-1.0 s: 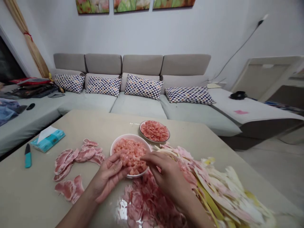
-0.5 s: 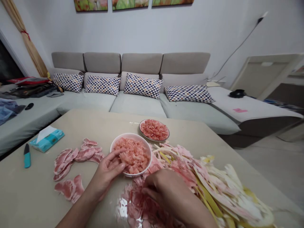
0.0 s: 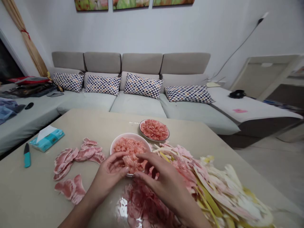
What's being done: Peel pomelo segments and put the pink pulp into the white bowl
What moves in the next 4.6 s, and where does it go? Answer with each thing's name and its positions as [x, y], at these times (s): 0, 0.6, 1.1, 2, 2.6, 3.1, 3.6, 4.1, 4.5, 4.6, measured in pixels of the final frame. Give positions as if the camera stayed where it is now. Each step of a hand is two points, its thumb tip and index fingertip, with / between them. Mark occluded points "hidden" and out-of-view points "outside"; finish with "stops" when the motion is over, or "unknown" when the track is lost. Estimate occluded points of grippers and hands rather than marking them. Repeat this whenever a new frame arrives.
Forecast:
peeled pink pomelo pulp chunk: [130, 162] [132, 171] [128, 162] [129, 164] [127, 157] [129, 158] [127, 160] [125, 163] stops
left hand: [129, 166]/[128, 153] [135, 178]/[140, 169] [128, 166]/[129, 158] [130, 167]/[129, 160] [125, 159]/[124, 153] [128, 161]/[128, 155] [127, 159]/[127, 152] [129, 162]/[129, 156] stops
right hand: [137, 172]/[135, 159] [136, 168]/[134, 169] [144, 193]/[142, 201] [132, 163]/[130, 164] [137, 154]/[134, 157] [131, 159]/[130, 161] [132, 160]/[131, 160] [129, 163]/[126, 156] [129, 162]/[126, 158] [130, 159]/[127, 158]

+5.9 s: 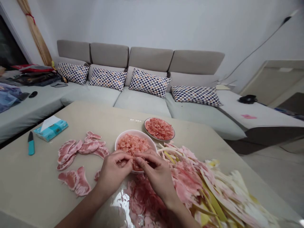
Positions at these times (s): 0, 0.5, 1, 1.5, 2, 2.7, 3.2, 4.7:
left hand: [132, 161]/[138, 161] [132, 158]/[135, 159] [128, 157]/[131, 160] [133, 159]/[135, 162] [134, 163]/[136, 167] [151, 214]/[151, 219] [135, 197]/[136, 197] [125, 189]/[128, 168]
right hand: [137, 157]/[134, 156] [141, 156]/[137, 147] [145, 155]/[140, 155] [148, 152]/[142, 146] [143, 159]/[136, 157] [140, 163]/[133, 159] [134, 143]/[128, 139] [131, 188]/[125, 183]

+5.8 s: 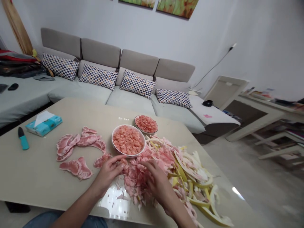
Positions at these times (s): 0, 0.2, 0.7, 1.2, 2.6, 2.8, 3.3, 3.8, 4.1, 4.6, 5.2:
small pink pomelo pulp piece: [123, 162] [123, 162] [126, 165] [127, 165] [125, 162] [125, 162] [139, 162] [134, 164] [140, 160] [140, 160] [144, 147]
left hand: [125, 164]/[126, 156] [126, 164]/[125, 159] [125, 167]/[128, 161] [126, 165]/[127, 159] [124, 163]/[125, 158] [124, 163]/[125, 158] [131, 146]/[129, 137] [133, 163]/[132, 161] [136, 149]/[135, 140] [143, 164]/[141, 159] [135, 142]/[132, 139]
right hand: [145, 170]/[141, 169] [145, 172]/[139, 169] [130, 168]/[127, 165] [130, 169]/[127, 171] [132, 164]/[127, 162] [132, 164]/[128, 161] [141, 163]/[139, 160] [138, 166]/[135, 164] [142, 160]/[138, 158] [143, 161]/[139, 160] [144, 148]/[141, 147]

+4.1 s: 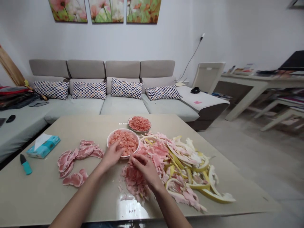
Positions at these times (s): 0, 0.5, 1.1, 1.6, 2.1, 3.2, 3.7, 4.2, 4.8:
small pink pomelo pulp piece: [131, 158] [131, 159] [134, 146] hidden hidden hidden hidden hidden hidden
pink pomelo segment with membrane: [101, 168] [101, 168] [101, 168] [101, 168] [102, 166] [120, 176] [122, 178] [116, 170] [115, 172]
left hand: [127, 149]/[126, 141] [133, 162]/[132, 158] [124, 144]/[123, 142] [112, 146]/[114, 146] [106, 173]/[106, 163] [121, 173]/[122, 168] [120, 173]/[123, 172] [112, 168]/[114, 162] [110, 166]/[113, 162]
right hand: [132, 158]/[130, 158] [132, 159]/[130, 158] [133, 147]/[132, 147] [146, 164]/[142, 160] [137, 194]/[131, 192] [122, 166]/[124, 171] [124, 162]/[128, 169] [129, 155]/[130, 161] [128, 158]/[127, 157]

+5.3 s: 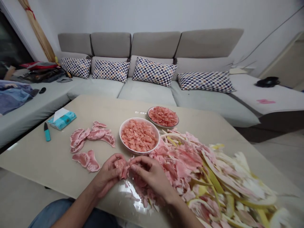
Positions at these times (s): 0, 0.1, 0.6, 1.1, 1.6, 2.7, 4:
pink pomelo segment with membrane: [122, 168] [122, 170] [120, 173] [121, 162] stops
left hand: [122, 169]/[124, 160] [121, 167]/[124, 164] [118, 161]/[123, 168] [121, 162]/[123, 159] [124, 165]/[120, 155] [128, 168]/[127, 160] [126, 167]/[123, 159]
right hand: [130, 165]/[129, 165] [130, 164]/[129, 166] [133, 160]/[131, 163] [137, 157]/[136, 152] [126, 168]/[126, 169] [127, 172]/[130, 173] [126, 167]/[128, 170]

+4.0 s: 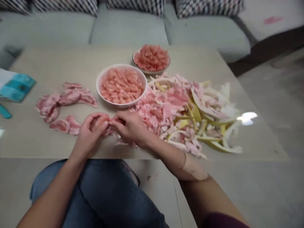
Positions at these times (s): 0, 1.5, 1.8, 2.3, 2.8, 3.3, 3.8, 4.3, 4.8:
pink pomelo segment with membrane: [104, 122] [103, 124] [102, 125] [104, 123] [101, 123] [101, 123] [99, 123] [106, 125] [96, 125]
left hand: [109, 124]/[106, 117] [99, 122]/[108, 115] [97, 124]/[106, 118] [110, 125]/[109, 118] [111, 125]/[112, 124] [109, 124]/[109, 125] [103, 123]/[105, 122] [108, 119]/[111, 121] [92, 116]/[98, 115]
right hand: [110, 124]/[114, 127] [128, 120]/[120, 118] [126, 125]/[125, 128] [114, 129]/[112, 113] [113, 122]/[111, 121] [111, 122]/[112, 120] [117, 110]/[115, 112] [112, 116]/[110, 115] [117, 130]/[110, 122]

